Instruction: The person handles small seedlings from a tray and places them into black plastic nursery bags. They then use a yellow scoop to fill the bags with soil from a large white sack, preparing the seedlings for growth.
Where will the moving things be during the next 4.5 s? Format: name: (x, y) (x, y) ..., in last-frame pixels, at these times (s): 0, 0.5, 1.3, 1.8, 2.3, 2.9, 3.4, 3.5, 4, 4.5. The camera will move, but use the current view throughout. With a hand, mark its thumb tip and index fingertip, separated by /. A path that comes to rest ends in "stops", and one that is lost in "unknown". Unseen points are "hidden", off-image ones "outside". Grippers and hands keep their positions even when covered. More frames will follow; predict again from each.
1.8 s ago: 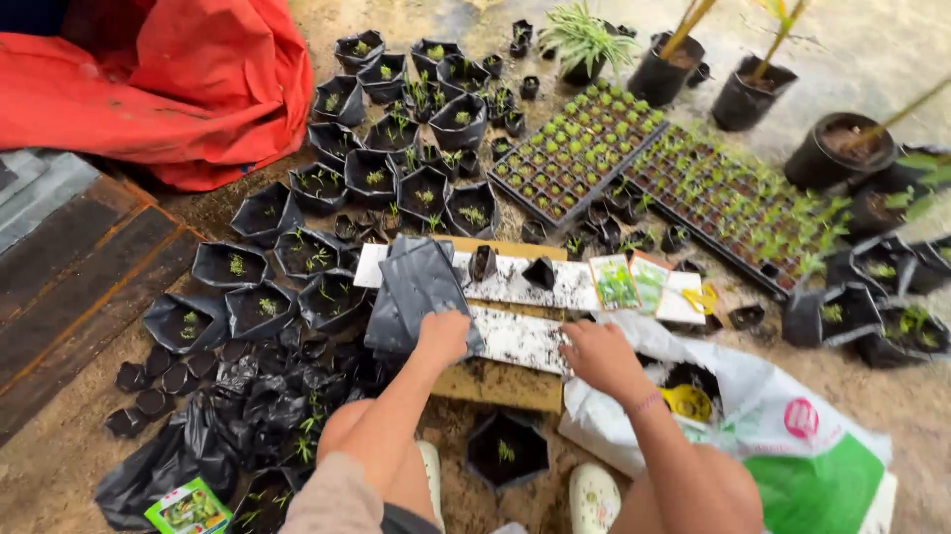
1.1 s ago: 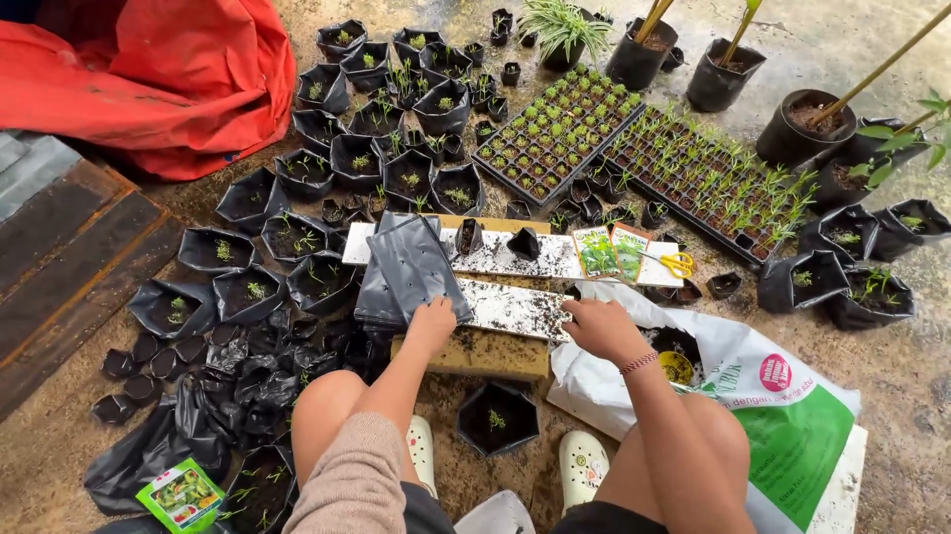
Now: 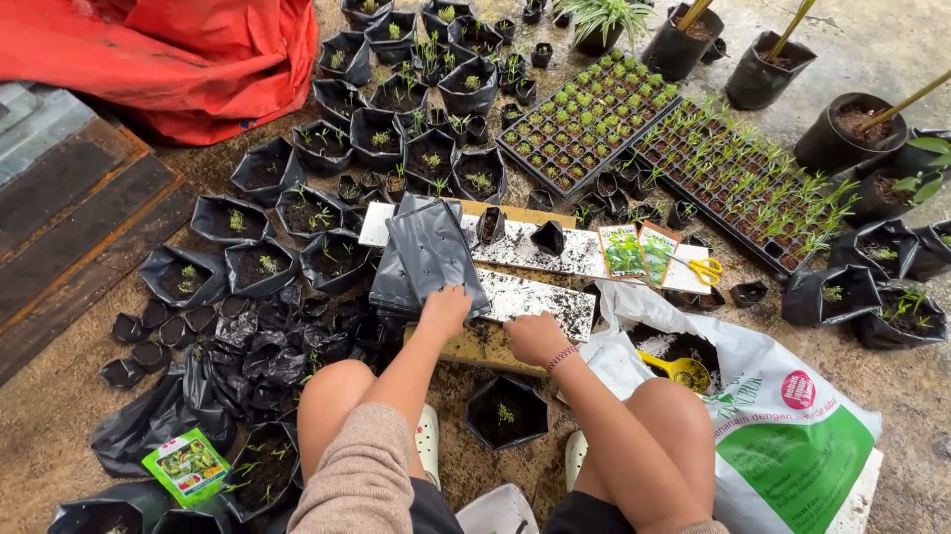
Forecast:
black plastic nursery bag: (437, 258) (437, 258) (421, 251) (421, 252) (422, 246) (411, 250) (425, 236) (431, 235) (419, 219) (447, 213)
left hand: (458, 315)/(459, 308) (456, 316)/(458, 307) (412, 290)/(410, 295) (411, 280)/(408, 287) (409, 272)/(420, 261) (376, 210)/(376, 208) (405, 215)/(403, 217) (407, 213)/(406, 215) (376, 182)/(380, 185) (402, 185)/(405, 184)
right hand: (512, 340)/(509, 333) (515, 340)/(511, 334) (517, 345)/(517, 336) (447, 333)/(422, 314) (426, 336)/(410, 299) (421, 344)/(409, 304) (403, 306)/(399, 272) (403, 303)/(405, 271) (400, 304)/(406, 272) (437, 250)/(433, 236)

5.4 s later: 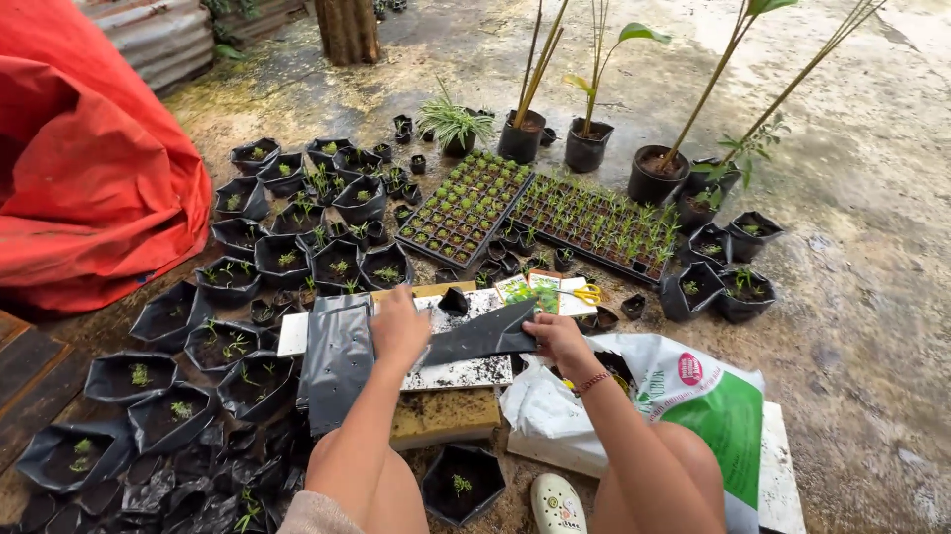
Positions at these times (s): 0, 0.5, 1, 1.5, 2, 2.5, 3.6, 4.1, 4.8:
black plastic nursery bag: (478, 337) (514, 359) (495, 377) (486, 370) (477, 365) (474, 353) (487, 354) (483, 353) (477, 363)
left hand: (426, 314)/(410, 295) (518, 348)/(517, 342) (474, 378)/(464, 378) (484, 361)/(484, 343) (459, 354)/(461, 343) (444, 342)/(449, 340) (477, 341)/(468, 320) (428, 352)/(438, 340) (468, 378)/(479, 355)
right hand: (522, 324)/(524, 327) (503, 356)/(524, 370) (522, 350)/(539, 359) (500, 363)/(495, 357) (521, 349)/(503, 336) (493, 369)/(494, 319) (484, 359)/(489, 283) (525, 335)/(517, 316) (505, 346)/(498, 336)

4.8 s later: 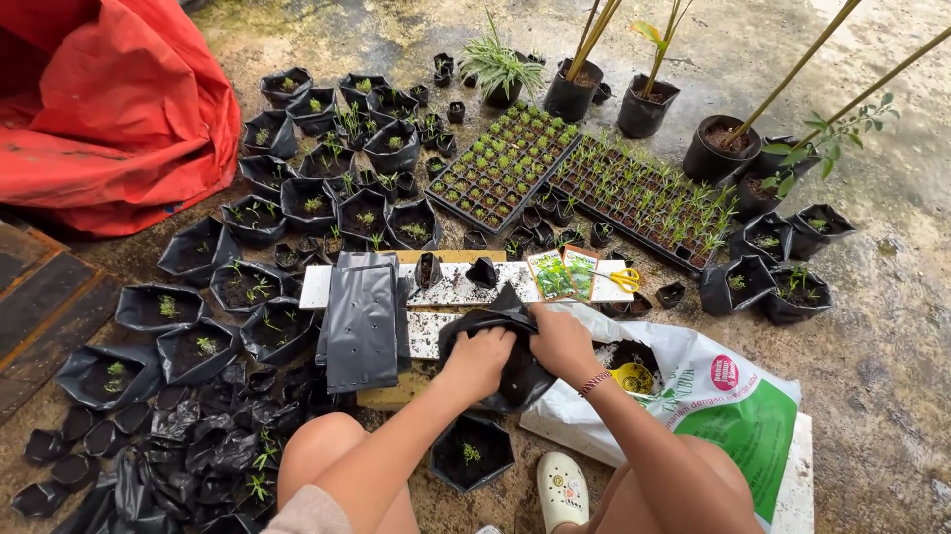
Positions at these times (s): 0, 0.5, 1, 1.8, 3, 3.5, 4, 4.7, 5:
black plastic nursery bag: (505, 349) (496, 348) (483, 354) (484, 355) (498, 349) (502, 359) (501, 369) (490, 436) (508, 396)
left hand: (493, 364)/(508, 341) (494, 389)/(462, 391) (478, 415)/(463, 375) (497, 387)/(469, 379) (529, 339)/(517, 343) (534, 386)/(501, 375) (506, 421)/(478, 392) (482, 393)/(491, 384) (455, 365)/(465, 351)
right hand: (537, 335)/(531, 322) (555, 333)/(553, 321) (498, 386)/(487, 381) (521, 413)/(520, 406) (504, 380)/(497, 379) (509, 387)/(506, 380) (512, 411)/(517, 405) (545, 388)/(533, 394) (552, 357)/(543, 348)

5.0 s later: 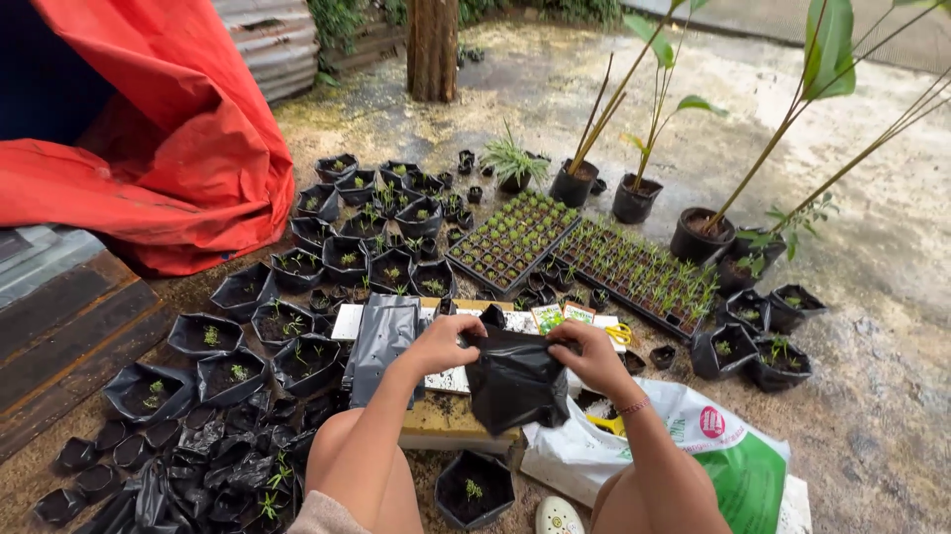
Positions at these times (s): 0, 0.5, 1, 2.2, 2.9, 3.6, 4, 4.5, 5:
black plastic nursery bag: (516, 378) (520, 324) (537, 343) (517, 318) (536, 289) (518, 265) (527, 265) (532, 272) (537, 274)
left hand: (475, 352)/(483, 342) (491, 312)/(483, 320) (508, 316)/(497, 277) (480, 286)/(485, 286) (490, 279)/(487, 280) (478, 275)/(472, 268) (464, 290)/(458, 284) (469, 282)/(466, 276) (473, 275)/(467, 272)
right hand: (551, 348)/(545, 340) (550, 341)/(552, 336) (554, 305)/(552, 300) (558, 294)/(556, 292) (580, 280)/(577, 275) (573, 282)/(573, 281) (589, 288)/(586, 289) (594, 283)/(591, 287) (604, 276)/(599, 280)

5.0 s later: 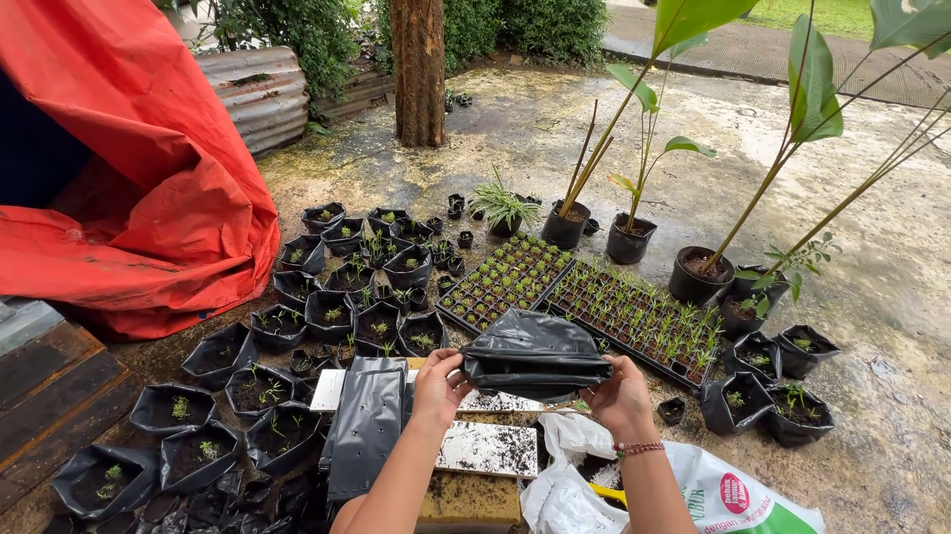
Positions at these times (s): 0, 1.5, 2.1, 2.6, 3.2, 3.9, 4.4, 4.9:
black plastic nursery bag: (533, 356) (514, 396) (512, 352) (498, 376) (505, 351) (524, 400) (522, 427) (519, 453)
left hand: (461, 358)/(455, 354) (479, 374)/(483, 359) (473, 381)/(467, 349) (464, 364)/(450, 346) (465, 354)/(447, 351) (522, 394)/(507, 366) (512, 391)/(518, 379) (507, 385)/(511, 381)
right hand: (610, 357)/(604, 362) (532, 399)/(540, 361) (516, 402)/(512, 391) (516, 409)/(514, 404) (564, 378)/(552, 370) (554, 377)/(550, 371) (543, 379)/(537, 380) (539, 386)/(527, 376)

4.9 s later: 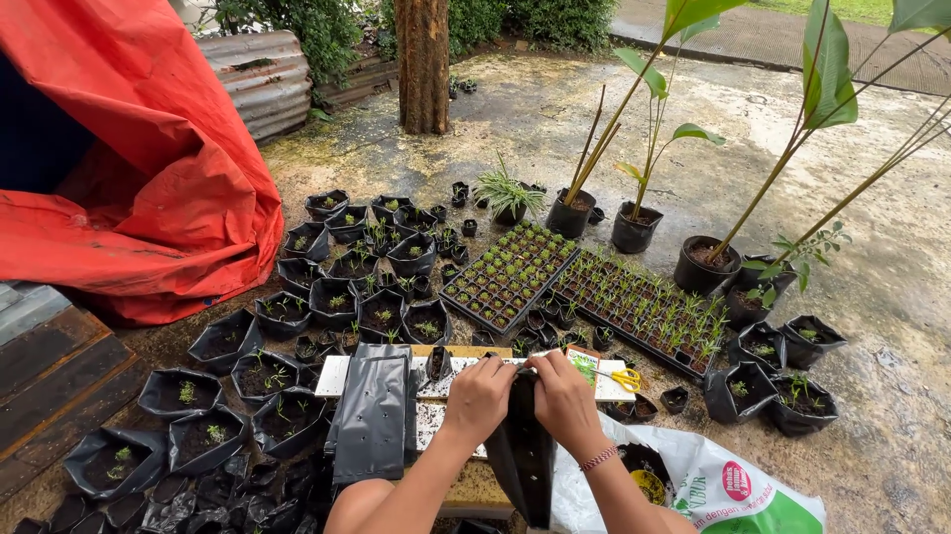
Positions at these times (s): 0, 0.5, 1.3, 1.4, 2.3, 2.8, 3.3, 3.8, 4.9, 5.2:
black plastic nursery bag: (522, 441) (509, 446) (512, 423) (513, 418) (519, 397) (526, 427) (528, 404) (526, 399) (529, 382) (533, 374)
left hand: (510, 373)/(513, 369) (506, 375)/(514, 372) (486, 367)/(489, 362) (483, 365)/(483, 364) (472, 359)/(477, 351) (478, 363)/(481, 368) (468, 358)/(469, 355) (476, 358)/(475, 360) (478, 360)/(468, 368) (470, 360)/(472, 364)
right hand: (542, 374)/(530, 364) (534, 382)/(523, 377) (538, 378)/(538, 371) (525, 380)/(530, 374) (553, 359)/(558, 361) (564, 363)/(552, 375) (572, 358)/(572, 368) (572, 360)/(571, 370) (576, 352)/(567, 366) (591, 349)/(578, 363)

